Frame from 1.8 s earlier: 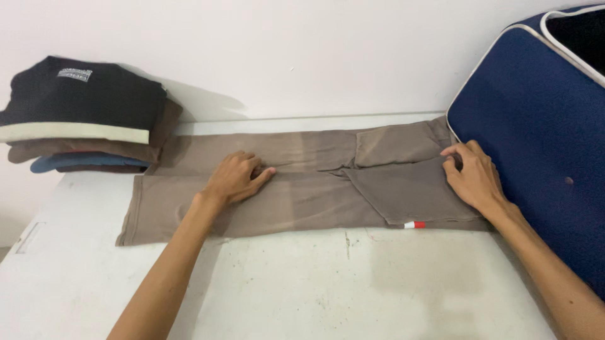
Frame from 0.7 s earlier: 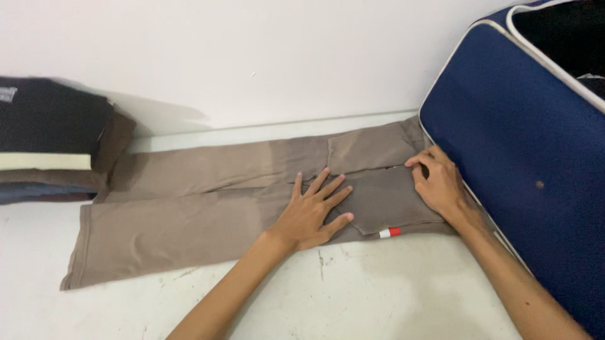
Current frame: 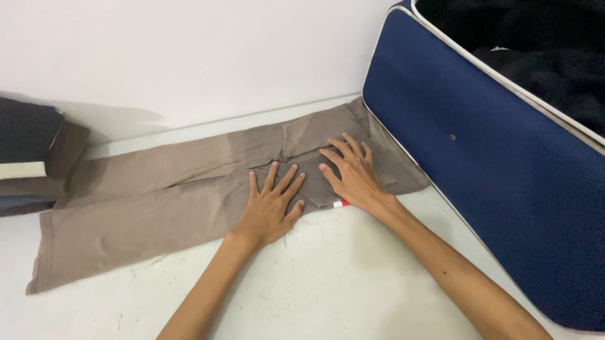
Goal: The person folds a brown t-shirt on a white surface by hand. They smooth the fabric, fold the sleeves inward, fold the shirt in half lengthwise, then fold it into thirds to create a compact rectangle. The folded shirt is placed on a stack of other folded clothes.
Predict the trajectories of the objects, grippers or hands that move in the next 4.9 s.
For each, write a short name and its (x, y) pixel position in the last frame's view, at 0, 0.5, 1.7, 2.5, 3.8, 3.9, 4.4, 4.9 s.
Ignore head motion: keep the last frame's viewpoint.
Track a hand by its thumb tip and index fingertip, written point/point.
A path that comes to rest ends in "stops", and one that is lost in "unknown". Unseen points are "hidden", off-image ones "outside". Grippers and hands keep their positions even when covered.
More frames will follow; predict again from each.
brown t-shirt: (244, 187) (248, 190) (247, 199) (253, 221) stops
left hand: (300, 205)/(299, 175) (300, 217)/(295, 186) (149, 231)/(131, 207) (121, 231)/(101, 210) (49, 279)/(32, 294) (50, 270)/(40, 284) (44, 266)/(36, 263) (45, 272)/(38, 269)
right hand: (325, 168)/(325, 153) (360, 175)/(363, 150) (338, 171)/(342, 147) (323, 181)/(328, 155) (323, 182)/(325, 174) (321, 194)/(333, 195) (317, 195)/(329, 196) (321, 189)/(332, 192)

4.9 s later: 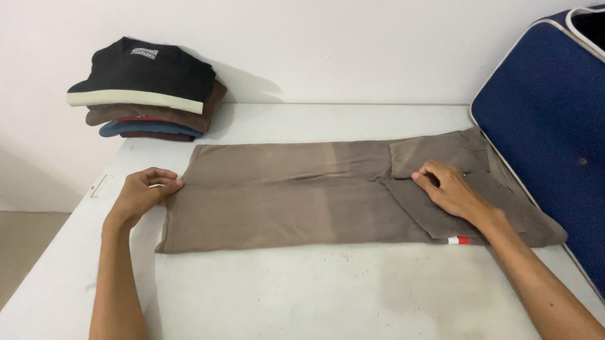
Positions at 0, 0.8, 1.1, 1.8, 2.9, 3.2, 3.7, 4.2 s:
left hand: (182, 184)/(176, 180) (326, 216)/(314, 180) (303, 203)/(293, 172) (307, 165)/(301, 162) (399, 160)/(403, 140) (401, 165)/(400, 144) (312, 168)/(304, 158) (200, 179)/(184, 176)
right hand: (416, 176)/(425, 182) (407, 195)/(414, 165) (456, 183)/(464, 164) (464, 170)/(469, 162) (477, 150)/(463, 137) (475, 149)/(463, 138) (412, 164)/(423, 140) (391, 171)/(391, 148)

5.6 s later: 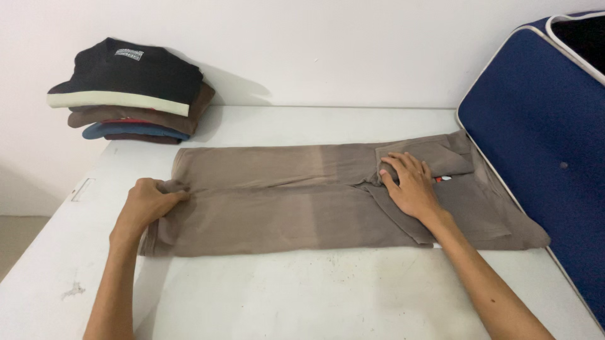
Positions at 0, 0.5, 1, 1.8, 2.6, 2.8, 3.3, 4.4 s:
brown t-shirt: (333, 196) (333, 196) (332, 197) (338, 192) (376, 202) (389, 199) (382, 197) (399, 195)
left hand: (187, 198)/(171, 199) (172, 179)/(172, 164) (174, 187)/(188, 171) (225, 139)/(229, 115) (383, 144)/(385, 133) (419, 173)/(414, 155) (328, 146)/(331, 137) (316, 154)/(322, 139)
right hand: (384, 174)/(385, 159) (382, 174)/(384, 160) (385, 171)/(384, 160) (369, 186)/(377, 160) (435, 167)/(416, 164) (453, 169)/(425, 171) (435, 176)/(426, 160) (478, 190)/(464, 164)

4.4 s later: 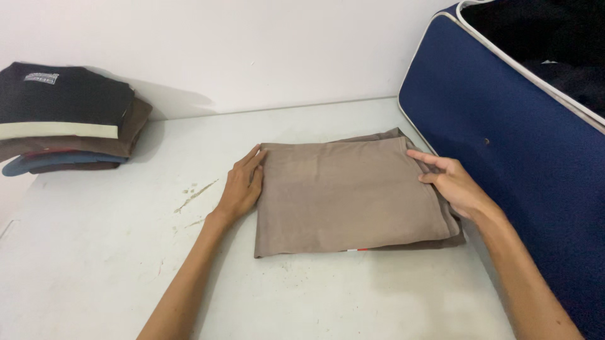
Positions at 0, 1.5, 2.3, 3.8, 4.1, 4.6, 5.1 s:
brown t-shirt: (348, 196) (314, 201) (313, 187) (313, 168) (314, 173) (307, 168) (301, 172)
left hand: (260, 168)/(265, 151) (236, 149)/(243, 149) (221, 133)/(225, 139) (236, 161)/(233, 151) (258, 230)/(243, 181) (241, 218)/(236, 176) (221, 228)/(244, 192)
right hand: (419, 181)/(405, 157) (368, 162)/(365, 147) (369, 144)/(364, 130) (378, 144)/(374, 138) (370, 192)/(361, 179) (379, 207)/(357, 181) (402, 214)/(360, 184)

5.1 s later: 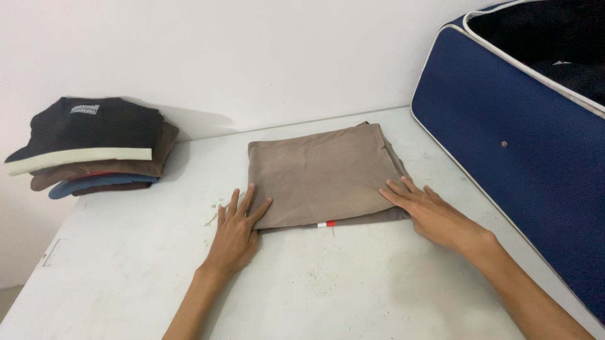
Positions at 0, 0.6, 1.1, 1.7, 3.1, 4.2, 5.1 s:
brown t-shirt: (323, 178) (326, 179) (324, 183) (324, 182) (330, 185) (334, 205) (330, 196)
left hand: (249, 234)/(269, 199) (249, 235)/(261, 197) (262, 206)/(264, 195) (305, 189)/(289, 164) (252, 155)/(255, 149) (251, 165)/(248, 167) (247, 163)/(248, 162)
right hand: (425, 215)/(381, 187) (425, 215)/(391, 191) (396, 199)/(385, 180) (358, 176)/(368, 153) (370, 140)/(364, 130) (375, 143)/(369, 144) (378, 136)/(371, 137)

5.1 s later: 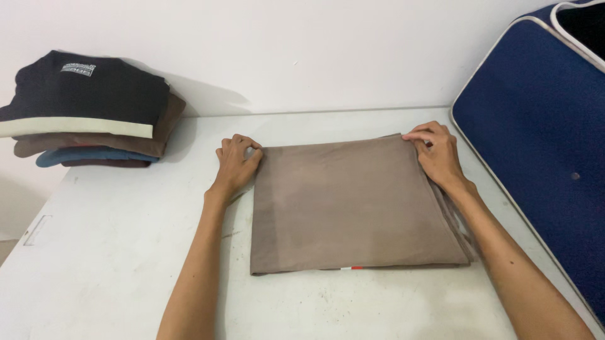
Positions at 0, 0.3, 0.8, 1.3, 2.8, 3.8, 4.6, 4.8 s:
brown t-shirt: (350, 203) (345, 202) (346, 201) (347, 202) (362, 194) (364, 219) stops
left hand: (259, 156)/(260, 153) (258, 154)/(260, 152) (259, 152)/(260, 149) (257, 150)/(259, 149) (334, 196)/(314, 163) (310, 177)/(292, 157) (287, 142)/(277, 156) (288, 142)/(278, 154)
right hand: (413, 140)/(404, 140) (405, 150)/(398, 147) (401, 151)/(398, 147) (407, 149)/(406, 141) (390, 168)/(404, 148) (415, 221)/(432, 228) (386, 126)/(390, 136) (389, 120)/(390, 131)

